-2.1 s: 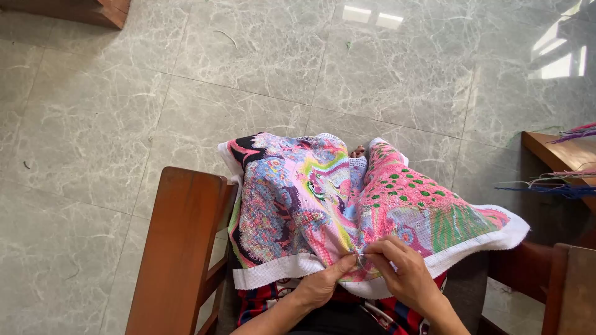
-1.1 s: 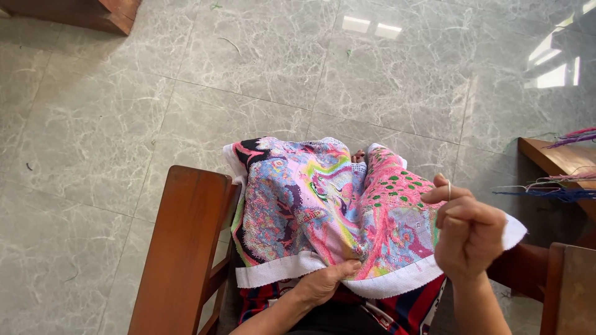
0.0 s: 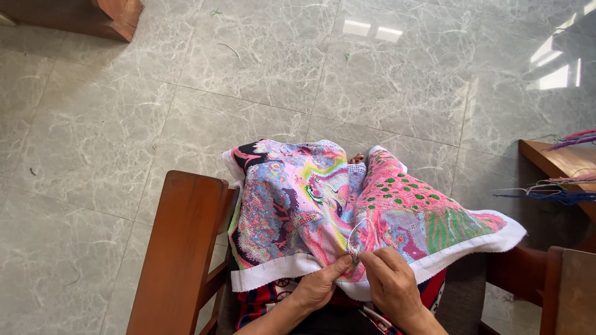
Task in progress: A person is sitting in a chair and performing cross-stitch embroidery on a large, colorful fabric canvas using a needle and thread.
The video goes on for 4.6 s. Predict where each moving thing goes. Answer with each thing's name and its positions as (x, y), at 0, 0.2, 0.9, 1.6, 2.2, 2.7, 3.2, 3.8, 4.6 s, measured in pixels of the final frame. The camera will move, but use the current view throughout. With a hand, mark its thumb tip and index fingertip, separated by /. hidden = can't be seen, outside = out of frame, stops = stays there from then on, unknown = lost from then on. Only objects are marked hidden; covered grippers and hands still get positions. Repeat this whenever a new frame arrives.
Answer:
right hand: (366, 260)/(361, 254) (368, 259)/(360, 255) (361, 256)/(358, 255) (365, 256)/(367, 256) (354, 275)/(348, 267) outside (368, 265)/(365, 256) stops

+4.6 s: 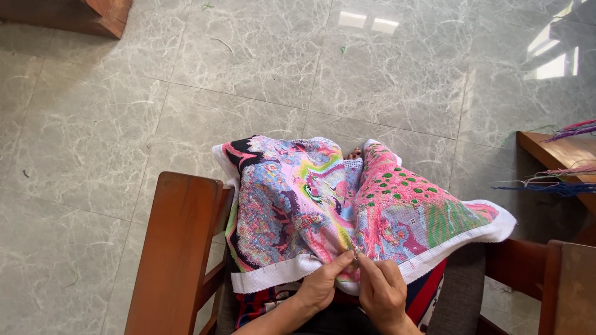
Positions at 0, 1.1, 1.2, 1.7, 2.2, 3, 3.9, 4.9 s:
needle with white thread: (357, 253) (359, 248) (355, 246) (379, 206) (445, 196) (356, 253) stops
left hand: (351, 253)/(356, 252) (353, 259)/(362, 251) (354, 262)/(361, 248) (351, 270)/(360, 264) (348, 268)/(356, 263) (346, 255)/(353, 249) stops
right hand: (365, 264)/(362, 253) (367, 253)/(360, 244) (360, 252)/(355, 244) (400, 191)/(397, 194) (474, 179)/(478, 180) (367, 260)/(358, 251) (364, 256)/(357, 250) (360, 253)/(359, 251)

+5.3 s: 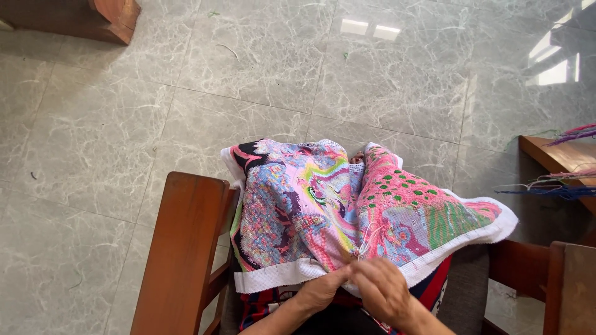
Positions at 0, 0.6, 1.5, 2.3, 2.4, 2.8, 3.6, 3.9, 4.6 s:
needle with white thread: (353, 264) (356, 262) (360, 259) (357, 253) (357, 252) (359, 253) (381, 219) (383, 225) (357, 256)
left hand: (356, 265)/(356, 260) (353, 267)/(361, 264) (353, 267)/(363, 260) (350, 256)/(362, 249) (350, 256)/(363, 251) (353, 259)/(363, 251) (355, 267)/(363, 256) (352, 263)/(359, 257) (350, 256)/(357, 247)

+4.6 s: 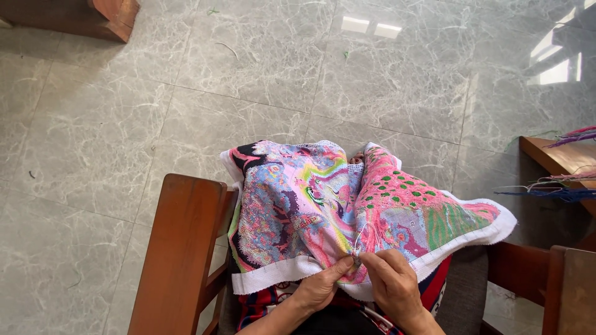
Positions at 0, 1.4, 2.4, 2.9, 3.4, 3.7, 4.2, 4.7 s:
left hand: (351, 257)/(358, 248) (350, 256)/(361, 250) (357, 264)/(364, 257) (354, 269)/(363, 260) (352, 272)/(360, 265) (351, 271)/(360, 264) (354, 269)/(363, 266) (353, 257)/(360, 258)
right hand: (367, 262)/(363, 253) (364, 258)/(360, 256) (359, 262)/(353, 256) (342, 301)/(342, 298) (366, 272)/(363, 262) (364, 270)/(361, 262) stops

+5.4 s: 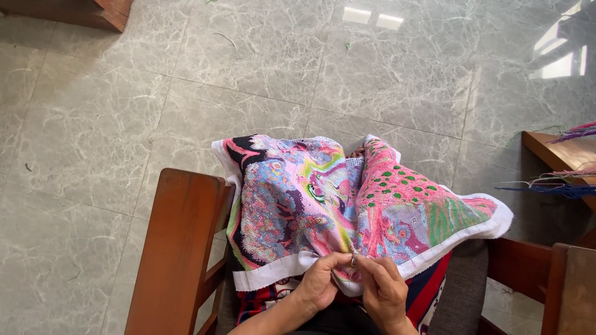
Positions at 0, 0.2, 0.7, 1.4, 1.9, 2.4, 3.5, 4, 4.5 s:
needle with white thread: (355, 258) (353, 259) (353, 251) (397, 204) (357, 253) (357, 253) (359, 257) (353, 266) hidden
right hand: (361, 266)/(359, 258) (359, 266)/(358, 259) (358, 256)/(355, 248) (413, 216)/(408, 214) (369, 257)/(363, 250) (371, 257)/(363, 251) (364, 258)/(365, 256) (362, 284)/(354, 278) unknown

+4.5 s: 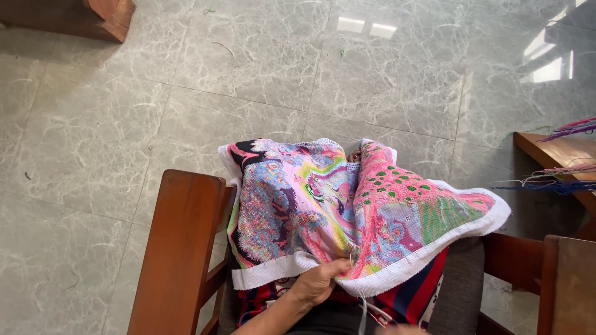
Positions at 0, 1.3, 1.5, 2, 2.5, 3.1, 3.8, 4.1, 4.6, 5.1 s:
left hand: (352, 264)/(360, 254) (347, 254)/(353, 254) (348, 251)/(353, 251) (347, 253)/(351, 251) (347, 253)/(354, 252) (356, 262)/(361, 249) (348, 251)/(358, 244) stops

